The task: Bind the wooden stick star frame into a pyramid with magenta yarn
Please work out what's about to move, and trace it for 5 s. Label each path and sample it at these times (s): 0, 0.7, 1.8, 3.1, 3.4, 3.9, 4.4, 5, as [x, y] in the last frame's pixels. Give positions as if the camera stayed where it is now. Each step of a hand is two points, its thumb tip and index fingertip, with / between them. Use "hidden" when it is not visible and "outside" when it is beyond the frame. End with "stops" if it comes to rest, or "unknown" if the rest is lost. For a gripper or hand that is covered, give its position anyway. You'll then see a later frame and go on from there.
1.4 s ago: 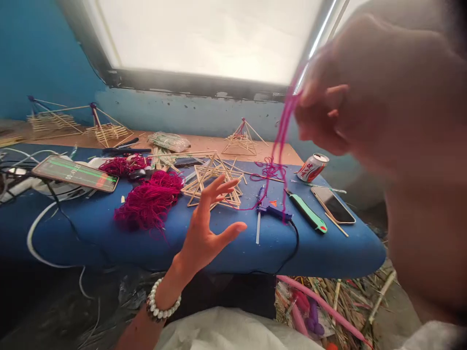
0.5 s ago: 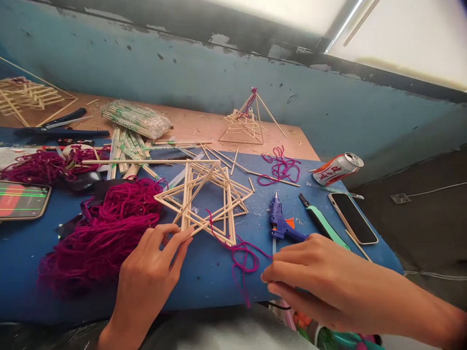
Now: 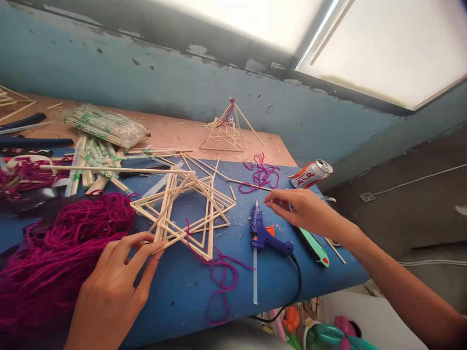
short magenta yarn strand: hidden [266, 176] [271, 219] [244, 308] [236, 298] [262, 265] [243, 228] [239, 226]
left hand: [160, 256]/[165, 245] [157, 282]/[156, 274] [230, 228]/[237, 235] [232, 301]/[231, 299] [221, 313]/[219, 324] [231, 298]/[232, 285] [183, 234]/[197, 225] [207, 202]/[212, 199]
right hand: [270, 204]/[267, 206] [270, 177]/[267, 179] [302, 203]/[296, 210] [311, 295]/[292, 296] [231, 311]/[222, 315] [251, 278]/[241, 284] [253, 205]/[250, 204] [225, 201]/[223, 207]

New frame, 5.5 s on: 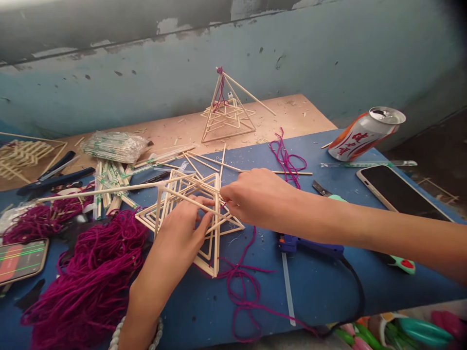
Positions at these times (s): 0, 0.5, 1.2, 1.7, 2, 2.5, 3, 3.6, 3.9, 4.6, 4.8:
short magenta yarn strand: [254, 231] [253, 234] [250, 225] [244, 225] [240, 222] [239, 222] [242, 223] [239, 225] [238, 223] [240, 229] [239, 223]
left hand: [212, 211]/[216, 207] [209, 207]/[210, 212] [209, 196]/[211, 198] [216, 200]/[207, 185] [216, 201]/[213, 190] [220, 204]/[222, 201] [222, 201]/[222, 195] [223, 204]/[229, 203] [219, 200]/[223, 205] [219, 200]/[217, 197] [215, 199]/[215, 196]
right hand: [233, 198]/[234, 205] [225, 203]/[229, 209] [214, 202]/[215, 206] [209, 201]/[215, 204] [221, 200]/[216, 192] [222, 197]/[223, 197] [233, 194]/[226, 197] [230, 195]/[213, 190] [227, 195]/[223, 198] [219, 203]/[222, 203] [226, 197]/[215, 194]

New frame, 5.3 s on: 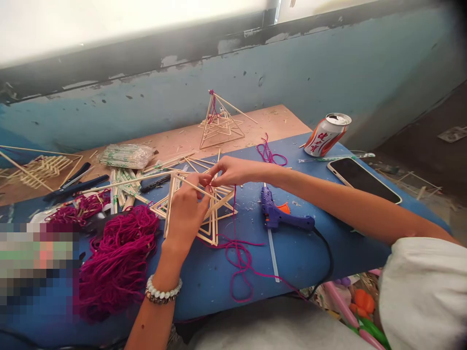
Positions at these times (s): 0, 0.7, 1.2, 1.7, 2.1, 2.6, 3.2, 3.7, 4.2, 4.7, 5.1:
short magenta yarn strand: [235, 197] [236, 198] [240, 199] [239, 203] [238, 204] [236, 210] [234, 203] [230, 205] [227, 207] [225, 201] [234, 202]
left hand: [209, 188]/[211, 180] [211, 188]/[211, 188] [210, 188]/[209, 188] [207, 189]/[207, 191] [205, 192]/[204, 194] [200, 193]/[200, 194] [203, 191]/[209, 190] [204, 192]/[208, 193] [201, 191]/[202, 195] [214, 182]/[215, 192] [216, 184]/[213, 188]
right hand: [213, 186]/[207, 190] [217, 186]/[209, 191] [209, 191]/[210, 192] [220, 190]/[219, 193] [227, 188]/[235, 193] [232, 197]/[239, 196] [213, 185]/[215, 189] [215, 188]/[217, 194] [222, 195]/[226, 199] [218, 181]/[221, 187] [216, 185]/[221, 190]

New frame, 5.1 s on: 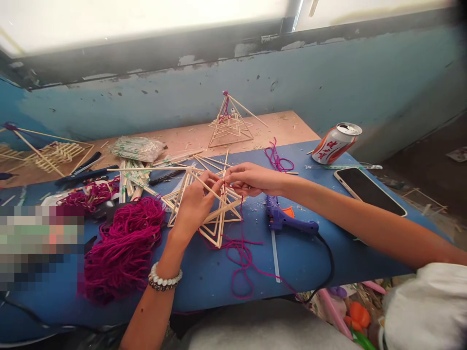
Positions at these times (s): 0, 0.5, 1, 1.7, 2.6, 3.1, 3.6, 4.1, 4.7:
short magenta yarn strand: [242, 200] [245, 196] [246, 195] [249, 200] [248, 203] [247, 203] [246, 204] [253, 209] [251, 216]
left hand: [225, 182]/[221, 186] [223, 190]/[224, 189] [227, 189]/[230, 191] [228, 189]/[226, 188] [226, 191]/[223, 186] [223, 190]/[227, 187] [220, 188]/[226, 184] [217, 192]/[216, 195] [214, 190]/[215, 191]
right hand: [225, 183]/[230, 187] [231, 180]/[238, 183] [230, 179]/[236, 182] [224, 192]/[227, 189] [227, 193]/[227, 194] [228, 191]/[227, 194] [228, 190]/[226, 192] [251, 195]/[262, 202] [252, 207]/[266, 214]

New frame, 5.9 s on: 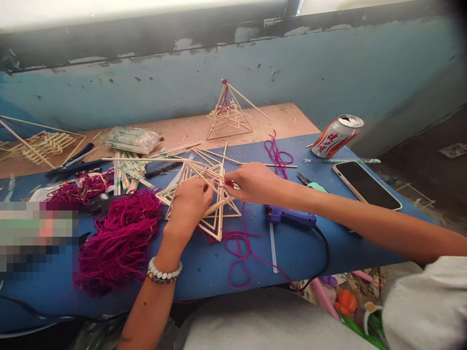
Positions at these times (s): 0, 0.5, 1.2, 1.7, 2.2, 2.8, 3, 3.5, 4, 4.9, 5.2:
short magenta yarn strand: [244, 206] [243, 206] [245, 197] [240, 195] [241, 193] [243, 196] [243, 198] [242, 202] [244, 200] stops
left hand: [214, 180]/[211, 195] [212, 182]/[208, 193] [220, 177]/[219, 182] [225, 178]/[222, 182] [226, 182]/[227, 182] [224, 179]/[223, 183] [224, 179]/[222, 182] [227, 182]/[220, 182] [225, 183]/[217, 179] [221, 186]/[220, 180] [220, 187]/[219, 184]
right hand: [226, 185]/[234, 189] [235, 188]/[242, 193] [230, 179]/[229, 185] [221, 178]/[230, 186] [222, 173]/[231, 182] [222, 183]/[225, 181] [224, 184]/[227, 184] [226, 189]/[233, 191] [232, 180]/[225, 183] [222, 188]/[223, 186] [225, 184]/[219, 187]

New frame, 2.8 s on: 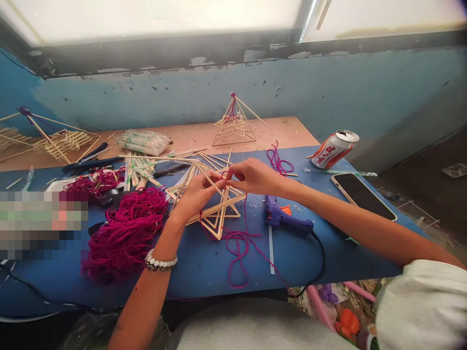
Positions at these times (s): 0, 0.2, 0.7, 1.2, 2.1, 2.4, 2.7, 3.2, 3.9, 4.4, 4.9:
left hand: [229, 180]/[227, 185] [229, 180]/[226, 184] [232, 183]/[224, 184] [229, 185]/[222, 181] [225, 187]/[225, 182] [225, 189]/[224, 185] [225, 186]/[224, 183] [224, 186]/[223, 180] [225, 186]/[225, 180] [225, 187]/[223, 187] [223, 189]/[221, 188]
right hand: [227, 184]/[229, 184] [228, 185]/[231, 186] [230, 191]/[236, 193] [236, 182]/[229, 185] [226, 189]/[227, 188] [229, 186]/[224, 188] [227, 186]/[224, 188] [228, 189]/[231, 189] [223, 190]/[226, 189] stops

